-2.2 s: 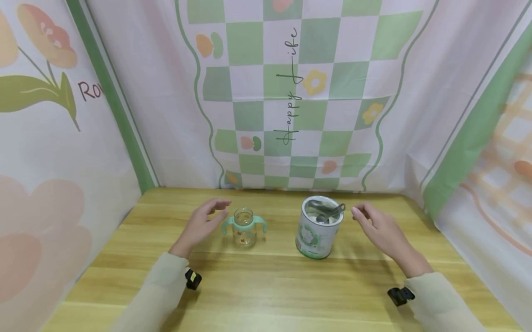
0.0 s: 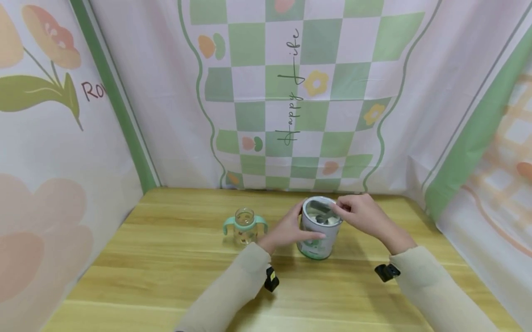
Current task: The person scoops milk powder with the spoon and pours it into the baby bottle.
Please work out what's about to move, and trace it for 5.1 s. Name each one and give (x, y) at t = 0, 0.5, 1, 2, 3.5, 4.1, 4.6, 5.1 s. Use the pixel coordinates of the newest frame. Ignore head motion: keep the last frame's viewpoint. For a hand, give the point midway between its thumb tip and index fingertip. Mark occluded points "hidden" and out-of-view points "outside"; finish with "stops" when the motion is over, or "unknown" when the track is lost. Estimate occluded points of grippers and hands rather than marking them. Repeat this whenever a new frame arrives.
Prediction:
metal measuring spoon: (328, 214) (326, 212) (320, 214) (320, 214) (327, 208) (329, 201) (323, 200) (312, 198)
left hand: (332, 216) (330, 213) (332, 213) (332, 213) (332, 213) (332, 212) (328, 209) (310, 201)
right hand: (346, 212) (344, 209) (337, 214) (336, 212) (355, 205) (358, 201) (352, 200) (341, 198)

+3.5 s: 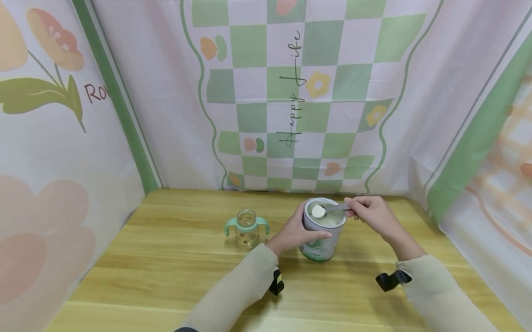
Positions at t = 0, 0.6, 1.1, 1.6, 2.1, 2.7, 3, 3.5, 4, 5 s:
metal measuring spoon: (329, 209) (331, 202) (325, 201) (313, 199) (302, 198) (275, 202) (266, 204) (257, 206) (254, 211) (253, 216)
left hand: (334, 214) (334, 214) (329, 210) (312, 202) (286, 196) (264, 208) (261, 215) (262, 219) stops
right hand: (357, 206) (360, 202) (354, 201) (342, 199) (331, 199) (302, 202) (293, 203) (281, 204) (276, 210) (273, 219)

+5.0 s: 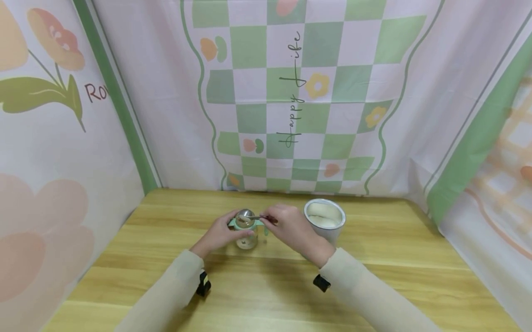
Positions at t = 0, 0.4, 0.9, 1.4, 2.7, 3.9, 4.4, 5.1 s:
metal measuring spoon: (252, 217) (251, 219) (251, 218) (254, 213) (265, 201) (292, 197) (311, 197) (329, 201)
left hand: (262, 220) (261, 220) (261, 220) (261, 220) (261, 221) (266, 214) (278, 211) (305, 211)
right hand: (271, 220) (271, 222) (272, 222) (272, 218) (292, 198) (320, 193) (339, 193) (357, 197)

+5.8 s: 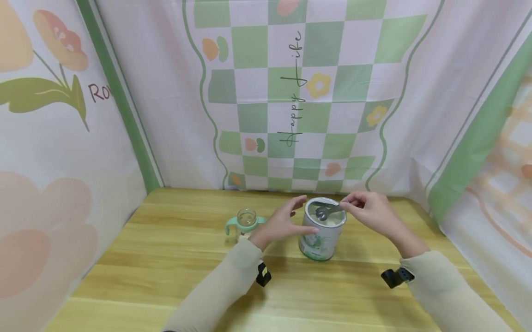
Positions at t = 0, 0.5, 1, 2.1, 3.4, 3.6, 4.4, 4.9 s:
metal measuring spoon: (331, 210) (328, 211) (325, 212) (321, 217) (327, 210) (325, 210) (333, 212) (334, 212)
left hand: (323, 212) (330, 212) (333, 212) (336, 215) (336, 215) unknown
right hand: (353, 206) (346, 207) (341, 211) (332, 218) (349, 205) (350, 204) (362, 208) (363, 208)

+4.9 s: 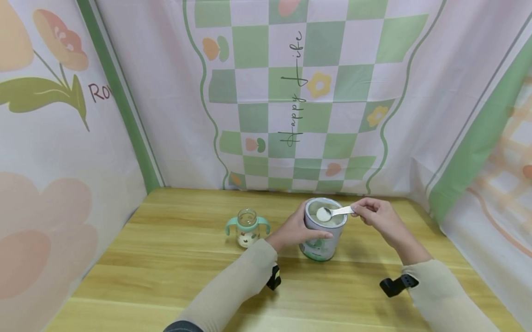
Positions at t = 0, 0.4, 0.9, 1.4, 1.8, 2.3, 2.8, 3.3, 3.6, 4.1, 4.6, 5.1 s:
metal measuring spoon: (334, 212) (333, 211) (334, 208) (333, 205) (329, 203) (319, 199) (306, 197) (290, 197) (280, 199) (269, 200) (261, 202) (257, 204)
left hand: (337, 216) (336, 215) (334, 214) (331, 212) (325, 209) (313, 202) (298, 197) (279, 200) (271, 205) (264, 216) stops
right hand: (363, 208) (363, 207) (362, 204) (361, 202) (357, 199) (348, 195) (335, 192) (319, 192) (308, 193) (296, 193) (285, 195) (280, 199)

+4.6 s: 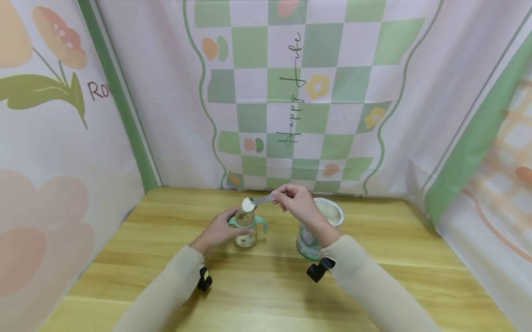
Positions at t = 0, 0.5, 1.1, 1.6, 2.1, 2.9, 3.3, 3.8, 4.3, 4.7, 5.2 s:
metal measuring spoon: (258, 201) (255, 204) (253, 210) (251, 215) (247, 216) (248, 216) (248, 216) (252, 212) (254, 207) (261, 203) (272, 197)
right hand: (283, 195) (277, 199) (272, 206) (267, 215) (264, 220) (267, 222) (269, 223) (270, 218) (275, 207) (283, 200) (297, 191)

